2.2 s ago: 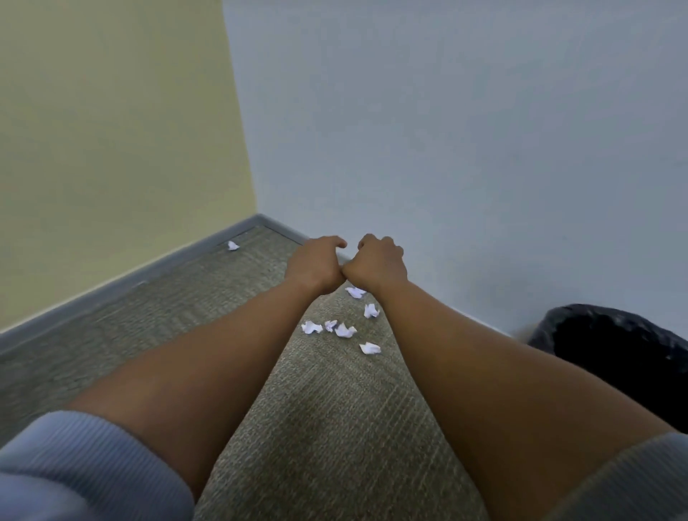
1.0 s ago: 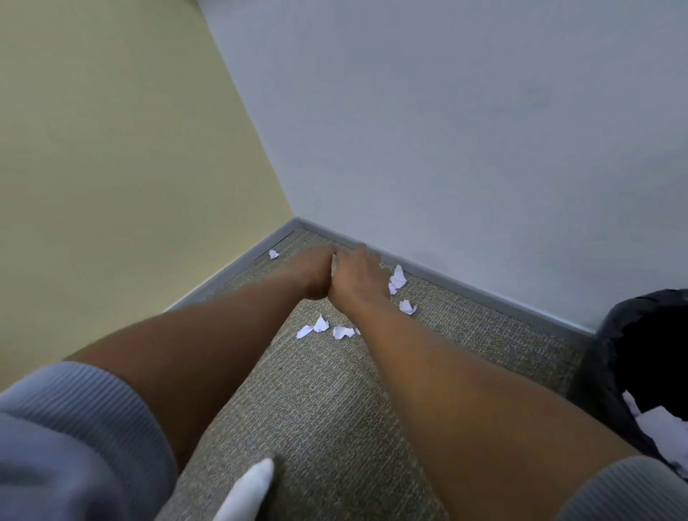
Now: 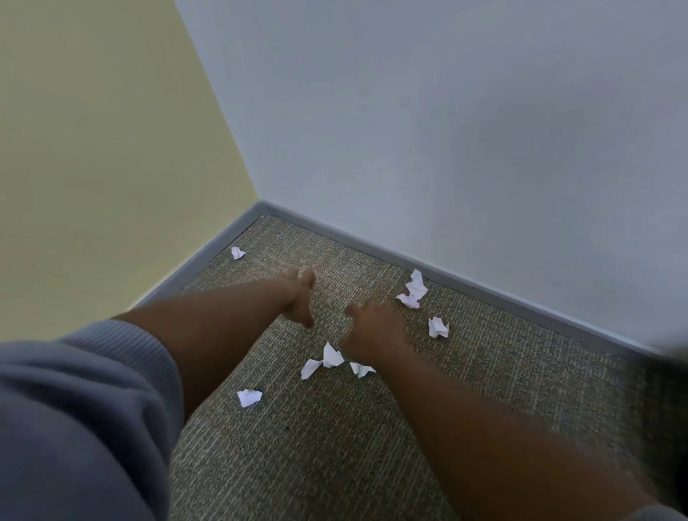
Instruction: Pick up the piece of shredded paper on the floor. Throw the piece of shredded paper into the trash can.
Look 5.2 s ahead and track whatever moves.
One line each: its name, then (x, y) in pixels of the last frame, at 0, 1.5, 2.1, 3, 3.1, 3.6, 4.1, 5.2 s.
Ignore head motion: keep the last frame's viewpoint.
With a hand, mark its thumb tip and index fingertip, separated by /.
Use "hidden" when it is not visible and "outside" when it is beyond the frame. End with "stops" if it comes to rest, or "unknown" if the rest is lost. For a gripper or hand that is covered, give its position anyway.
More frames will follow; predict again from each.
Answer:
bunch of white paper scraps: (332, 358) (370, 359) (393, 352) (568, 316) (624, 309) outside hidden hidden
left hand: (313, 328)/(309, 283) (360, 392)/(373, 342) (394, 358)/(385, 354) (563, 316)/(550, 306) (621, 311)/(599, 300) outside outside (490, 294)/(505, 294)
right hand: (342, 337)/(347, 310) (373, 390)/(380, 336) (397, 358)/(401, 368) (567, 321)/(572, 322) (613, 312)/(618, 315) outside outside (516, 316)/(519, 298)

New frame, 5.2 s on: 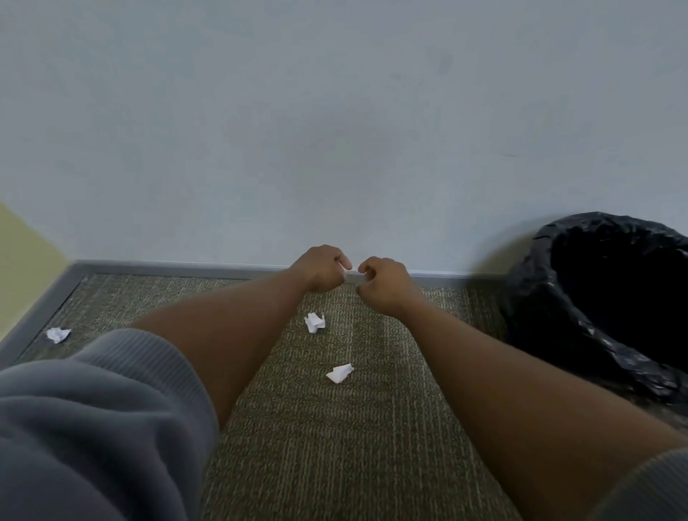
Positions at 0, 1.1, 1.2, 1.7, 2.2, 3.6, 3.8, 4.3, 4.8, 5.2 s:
pair of crumpled white paper scraps: hidden (291, 289) (295, 292) (296, 299) (320, 306) (603, 220) (631, 259) hidden hidden hidden
small white paper scraps: (340, 373) (340, 373) (340, 373) (334, 360) (345, 325) (646, 220) (683, 246) hidden hidden hidden
left hand: (339, 274)/(351, 270) (291, 308)/(300, 287) (293, 306)/(301, 289) (295, 311)/(297, 303) (314, 315)/(320, 310) (608, 232)/(620, 233) (638, 256)/(644, 252) (568, 228)/(586, 228) (382, 192)/(397, 185) (290, 169)/(292, 151)
right hand: (361, 286)/(360, 269) (319, 377)/(297, 321) (325, 379)/(302, 325) (341, 377)/(334, 360) (346, 333)/(340, 326) (628, 224)/(637, 199) (674, 252)/(686, 226) (579, 228)/(594, 220) (400, 202)/(406, 189) (327, 198)/(321, 175)

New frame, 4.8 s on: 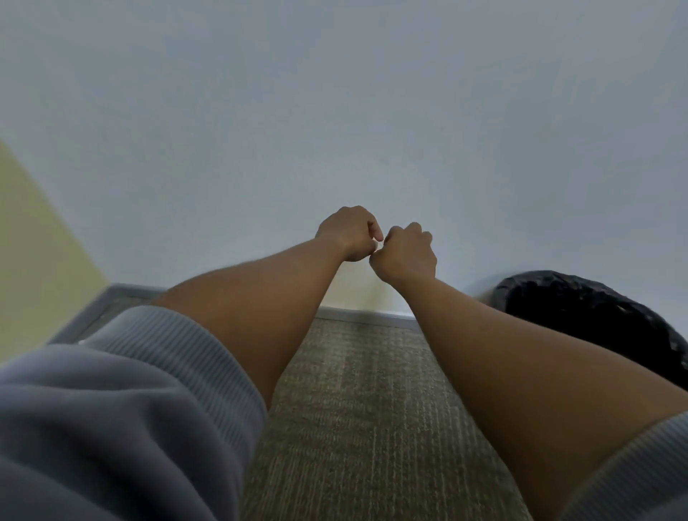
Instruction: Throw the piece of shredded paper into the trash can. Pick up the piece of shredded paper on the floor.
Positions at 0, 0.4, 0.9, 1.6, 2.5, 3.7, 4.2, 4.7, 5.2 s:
single crumpled white paper scrap: hidden hidden hidden hidden hidden (311, 255) (483, 274) (564, 335) hidden
trash can with black liner: (591, 322) (591, 322) (591, 322) (591, 322) (591, 322) (591, 322) (591, 322) (591, 322) (639, 291)
left hand: (371, 243)/(382, 239) (303, 223)/(305, 210) (251, 203)/(252, 189) (114, 273)/(120, 264) (99, 344)/(100, 349) (311, 259)/(325, 257) (468, 277)/(479, 271) (521, 300)/(501, 291) (507, 301)/(505, 306)
right hand: (383, 252)/(389, 243) (327, 245)/(325, 228) (257, 219)/(258, 195) (132, 284)/(138, 262) (138, 328)/(146, 309) (309, 263)/(319, 258) (484, 279)/(490, 276) (582, 316)/(598, 320) outside

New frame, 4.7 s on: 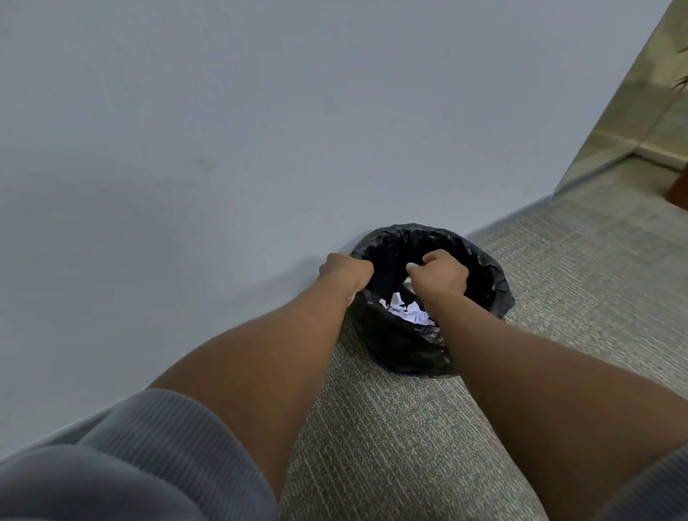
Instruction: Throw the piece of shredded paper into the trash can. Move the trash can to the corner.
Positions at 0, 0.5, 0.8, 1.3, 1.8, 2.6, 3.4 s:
trash can with black liner: (428, 299) (429, 283) (429, 281) (467, 261) (530, 181) (317, 225) outside
left hand: (369, 271)/(348, 267) (358, 277)/(358, 280) (359, 271)/(348, 274) (371, 253)/(373, 258) (377, 195)/(364, 200) (31, 323)/(73, 348) unknown
right hand: (415, 263)/(424, 259) (489, 280)/(514, 268) (493, 292)/(512, 294) (557, 279)/(554, 288) outside/(678, 197) (541, 159)/(499, 202) (33, 316)/(41, 324)

